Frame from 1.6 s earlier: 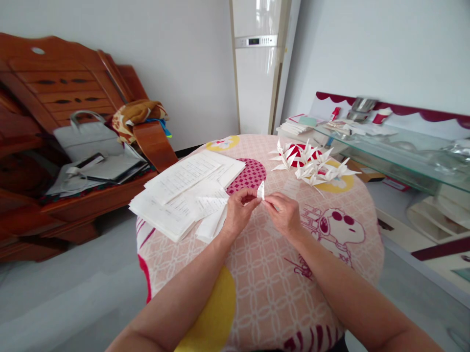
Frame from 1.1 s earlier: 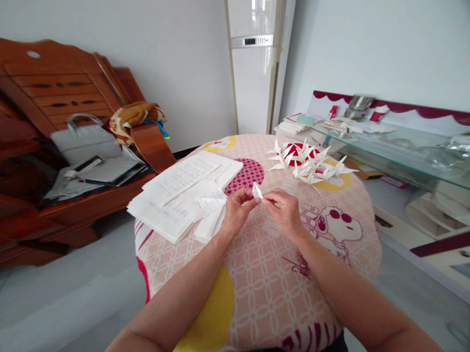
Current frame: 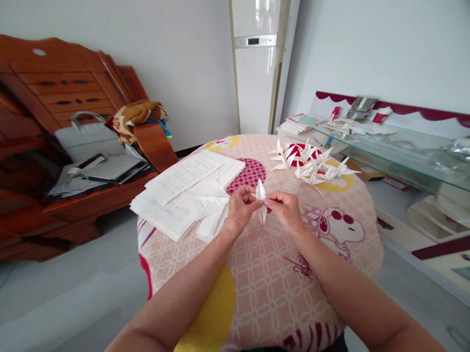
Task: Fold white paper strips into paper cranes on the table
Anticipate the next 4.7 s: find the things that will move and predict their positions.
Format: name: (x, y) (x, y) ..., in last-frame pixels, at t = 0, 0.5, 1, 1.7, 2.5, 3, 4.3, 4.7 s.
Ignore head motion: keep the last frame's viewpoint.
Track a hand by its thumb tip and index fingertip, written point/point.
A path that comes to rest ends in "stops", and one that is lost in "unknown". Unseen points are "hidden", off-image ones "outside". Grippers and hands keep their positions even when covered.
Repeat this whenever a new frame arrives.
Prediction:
folded white paper crane: (261, 199) (260, 202) (260, 202) (260, 203) (259, 206) (260, 210) (261, 213) (266, 218)
left hand: (265, 201)/(255, 193) (263, 199)/(258, 205) (263, 206)/(257, 199) (263, 202)/(259, 203) (258, 205)/(255, 190) (262, 205)/(256, 185) (249, 196)/(249, 188) (258, 214)/(262, 210)
right hand: (263, 200)/(264, 204) (260, 202)/(263, 206) (260, 204)/(262, 208) (260, 204)/(261, 208) (264, 208)/(266, 209) (260, 210)/(263, 214) (260, 214)/(263, 217) (263, 214)/(267, 219)

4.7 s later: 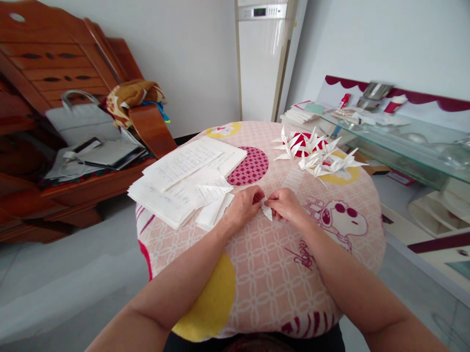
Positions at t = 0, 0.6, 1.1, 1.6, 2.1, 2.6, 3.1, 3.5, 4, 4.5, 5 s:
left hand: (258, 204)/(264, 200) (258, 210)/(265, 205) (258, 210)/(263, 203) (258, 209)/(264, 209) (262, 209)/(263, 209) (257, 202)/(260, 206) (257, 199)/(257, 205) (257, 199)/(257, 205) (255, 199)/(255, 207) (255, 198)/(255, 204) (256, 197)/(255, 201)
right hand: (264, 204)/(268, 209) (275, 208)/(265, 207) (272, 208)/(265, 208) (271, 206)/(263, 208) (270, 205)/(264, 207) (269, 203)/(271, 207) (268, 199)/(271, 206) stops

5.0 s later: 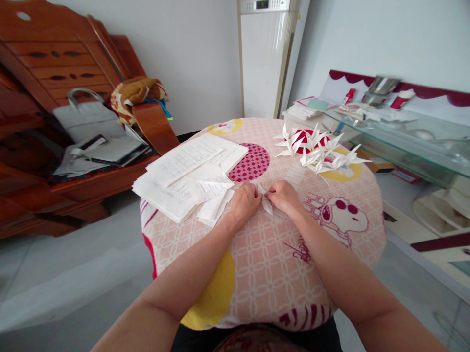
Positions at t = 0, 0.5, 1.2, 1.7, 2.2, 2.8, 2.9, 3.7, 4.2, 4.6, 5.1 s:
folded white paper crane: (265, 199) (266, 199) (267, 199) (266, 199) (268, 186) (268, 183) (266, 184) (264, 196) stops
left hand: (257, 193)/(256, 197) (260, 195)/(262, 193) (260, 197)/(262, 195) (260, 197)/(267, 191) (261, 187)/(255, 190) (261, 188)/(260, 182) (262, 187)/(262, 183) (258, 202)/(258, 207) (260, 201)/(262, 202) stops
right hand: (269, 195)/(269, 201) (269, 195)/(269, 202) (270, 198)/(268, 199) (270, 194)/(269, 199) (262, 193)/(261, 189) (267, 188)/(270, 193) (267, 188)/(270, 194) (267, 204)/(268, 208) (265, 202)/(266, 206) stops

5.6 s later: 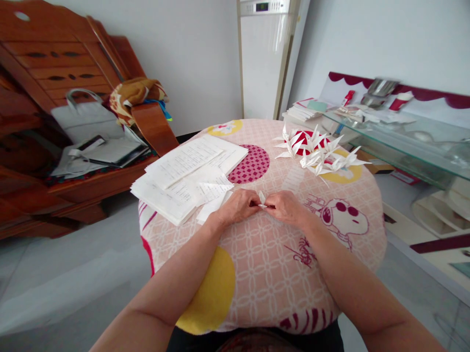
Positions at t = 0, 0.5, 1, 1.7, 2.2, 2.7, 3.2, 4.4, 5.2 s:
folded white paper crane: (262, 201) (262, 200) (262, 201) (262, 199) (263, 202) (265, 194) (264, 187) stops
left hand: (259, 206)/(259, 210) (258, 203)/(255, 210) (257, 201)/(255, 207) (256, 201)/(255, 202) (259, 199)/(256, 197) (263, 198)/(260, 196) (264, 188)/(258, 185) (265, 193)/(257, 190) (266, 192)/(257, 186)
right hand: (265, 208)/(269, 213) (265, 206)/(274, 213) (265, 205)/(271, 212) (264, 205)/(270, 210) (263, 204)/(268, 207) (262, 204)/(268, 204) (263, 194)/(267, 204) (264, 196)/(270, 203) (262, 196)/(266, 205)

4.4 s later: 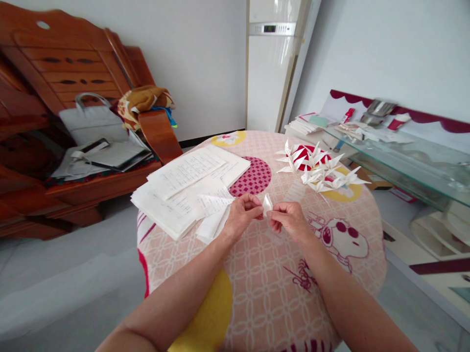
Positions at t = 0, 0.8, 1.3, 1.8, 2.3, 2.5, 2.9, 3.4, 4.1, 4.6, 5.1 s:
folded white paper crane: (267, 204) (265, 204) (265, 203) (268, 198) (270, 199) (268, 201) (268, 202) (272, 198) (278, 196) (270, 200) (266, 200)
left hand: (267, 210)/(259, 206) (268, 210)/(259, 202) (266, 213)/(260, 198) (267, 208)/(262, 199) (264, 201)/(261, 204) (265, 202)/(261, 206) (264, 204)/(262, 202) (263, 206)/(265, 200) (265, 210)/(274, 200) (266, 205)/(262, 208) (267, 206)/(261, 208)
right hand: (265, 213)/(271, 221) (263, 214)/(267, 223) (264, 212)/(268, 220) (267, 207)/(268, 217) (269, 208)/(272, 216) (271, 209)/(271, 215) (270, 209)/(270, 216) (265, 208)/(267, 213) (268, 204)/(269, 209) (262, 212)/(267, 218) (268, 207)/(266, 212)

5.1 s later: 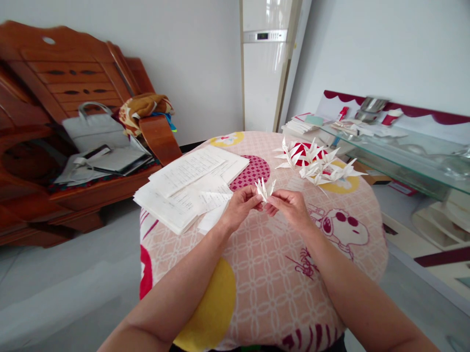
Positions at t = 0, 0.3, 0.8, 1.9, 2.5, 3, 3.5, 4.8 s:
left hand: (266, 196)/(261, 200) (268, 197)/(261, 202) (268, 200)/(262, 201) (267, 198)/(263, 203) (269, 197)/(262, 203) (271, 198)/(265, 206) (272, 197)/(267, 205) (271, 197)/(270, 205)

